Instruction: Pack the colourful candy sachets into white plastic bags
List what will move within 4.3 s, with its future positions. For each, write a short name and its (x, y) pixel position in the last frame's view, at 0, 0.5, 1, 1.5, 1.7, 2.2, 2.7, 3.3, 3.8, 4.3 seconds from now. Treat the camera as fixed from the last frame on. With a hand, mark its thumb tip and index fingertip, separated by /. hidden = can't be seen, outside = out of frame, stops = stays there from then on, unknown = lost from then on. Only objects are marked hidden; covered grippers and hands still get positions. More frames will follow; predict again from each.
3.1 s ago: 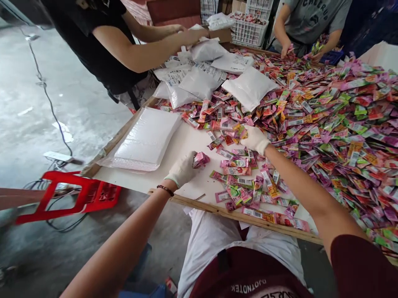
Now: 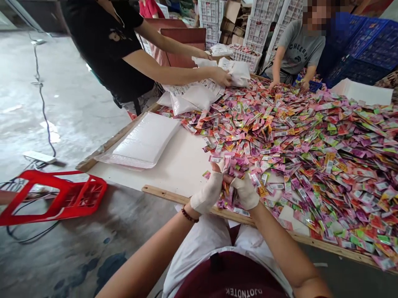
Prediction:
white padded plastic bag: (146, 139) (150, 140) (151, 139) (201, 166) (200, 167) (194, 164) (196, 156) (189, 160) (206, 161) (226, 147)
bunch of colourful candy sachets: (226, 178) (244, 191) (260, 193) (228, 184) (219, 187) (219, 182) (226, 178) (226, 177) (234, 154) (230, 135)
right hand: (225, 177)/(226, 166) (238, 182)/(238, 184) (254, 191)/(254, 186) (229, 194)/(227, 184) (226, 197)/(224, 189) (229, 192)/(221, 178) (223, 187)/(221, 177) (229, 165)/(227, 171) (239, 153)/(247, 160) (246, 133)/(254, 134)

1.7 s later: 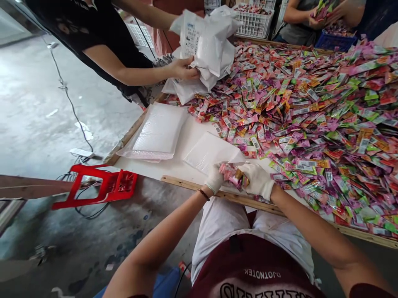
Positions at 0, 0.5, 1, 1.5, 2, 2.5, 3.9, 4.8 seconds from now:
white padded plastic bag: (211, 155) (205, 152) (208, 143) (200, 149) (217, 149) (237, 133) (253, 179) (257, 188)
bunch of colourful candy sachets: (232, 174) (231, 169) (238, 165) (238, 164) (246, 139) (240, 119) hidden hidden
left hand: (233, 166)/(231, 172) (225, 157)/(225, 164) (235, 168)/(236, 162) (232, 152)/(232, 155) (232, 131)/(224, 134) (220, 123)/(219, 122) (252, 228)/(252, 245) (234, 214)/(231, 223)
right hand: (240, 183)/(238, 175) (242, 178)/(234, 164) (236, 174)/(234, 163) (241, 152)/(239, 157) (252, 138)/(261, 145) (259, 114)/(269, 115) (249, 224)/(246, 223) (238, 221)/(235, 214)

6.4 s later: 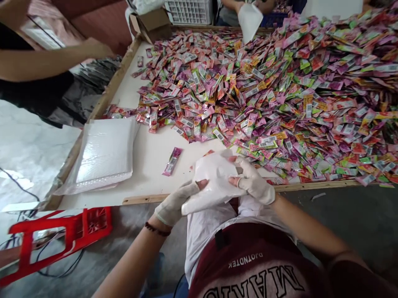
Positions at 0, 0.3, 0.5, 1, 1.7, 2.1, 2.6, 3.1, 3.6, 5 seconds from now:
white padded plastic bag: (213, 180) (156, 78) (147, 84) (121, 100) stops
bunch of colourful candy sachets: hidden hidden hidden (219, 167) (188, 160) (190, 164) (222, 174) (243, 174) (229, 155) (231, 155)
left hand: (207, 184)/(209, 178) (134, 73)/(149, 71) unknown
right hand: (230, 180)/(230, 162) (254, 154)/(248, 143) (264, 146)/(265, 137) (247, 166)/(246, 149) (252, 147)/(249, 138) (259, 144)/(254, 139) (272, 167)/(261, 164) (276, 169)/(270, 159) (289, 159)/(283, 152) (287, 145)/(289, 144)

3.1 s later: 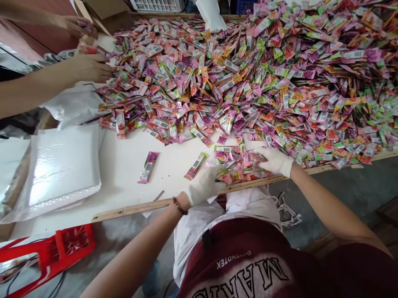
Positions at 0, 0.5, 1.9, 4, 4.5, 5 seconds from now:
bunch of colourful candy sachets: (224, 173) (208, 155) (211, 154) hidden (209, 156) (205, 169)
left hand: (221, 183)/(224, 175) (204, 163)/(206, 156) (206, 162)/(209, 155) unknown
right hand: (258, 163)/(252, 154) (269, 152)/(263, 146) (268, 138)/(269, 137) unknown

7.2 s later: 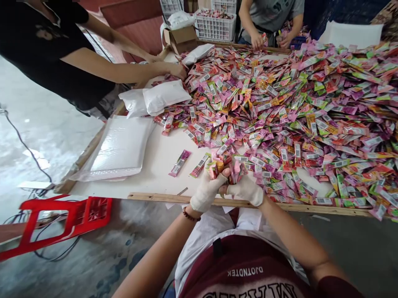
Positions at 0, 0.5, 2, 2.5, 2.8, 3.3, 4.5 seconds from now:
white padded plastic bag: (120, 147) (120, 147) (122, 142) (194, 163) (196, 163) (192, 160) (192, 152)
bunch of colourful candy sachets: (224, 167) (227, 178) (231, 181) (232, 172) (225, 176) (225, 171) (229, 169)
left hand: (228, 170)/(229, 166) (223, 174)/(223, 159) (117, 164)/(119, 160) (221, 174)/(226, 174) (218, 169)/(222, 171) (218, 167)/(222, 164) (229, 171)/(230, 168)
right hand: (221, 185)/(220, 172) (221, 179)/(217, 178) (232, 181)/(230, 185) (233, 182)/(230, 168) (228, 182)/(226, 172) (224, 181)/(224, 169) (229, 171)/(228, 169)

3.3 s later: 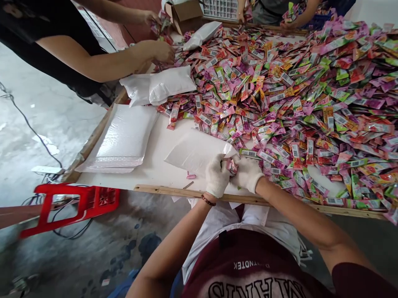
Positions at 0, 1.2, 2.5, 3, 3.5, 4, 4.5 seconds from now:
white padded plastic bag: (198, 153) (202, 145) (191, 166) (234, 125) (210, 92) (192, 150) (174, 153)
bunch of colourful candy sachets: (231, 166) (236, 164) (245, 142) (253, 84) (208, 95) (194, 141) (189, 155)
small handful of candy sachets: hidden hidden hidden hidden (265, 49) (244, 186) (241, 147)
left hand: (225, 162)/(228, 158) (236, 167)/(237, 164) (234, 134)/(228, 139) (221, 88)/(213, 94) (193, 47)/(178, 59) (187, 134)/(186, 137) (179, 147)/(184, 143)
right hand: (230, 176)/(231, 164) (236, 166)/(235, 164) (246, 145)/(244, 143) (253, 97)/(263, 88) (260, 64)/(262, 91) (246, 186)/(242, 185) (242, 148)/(237, 145)

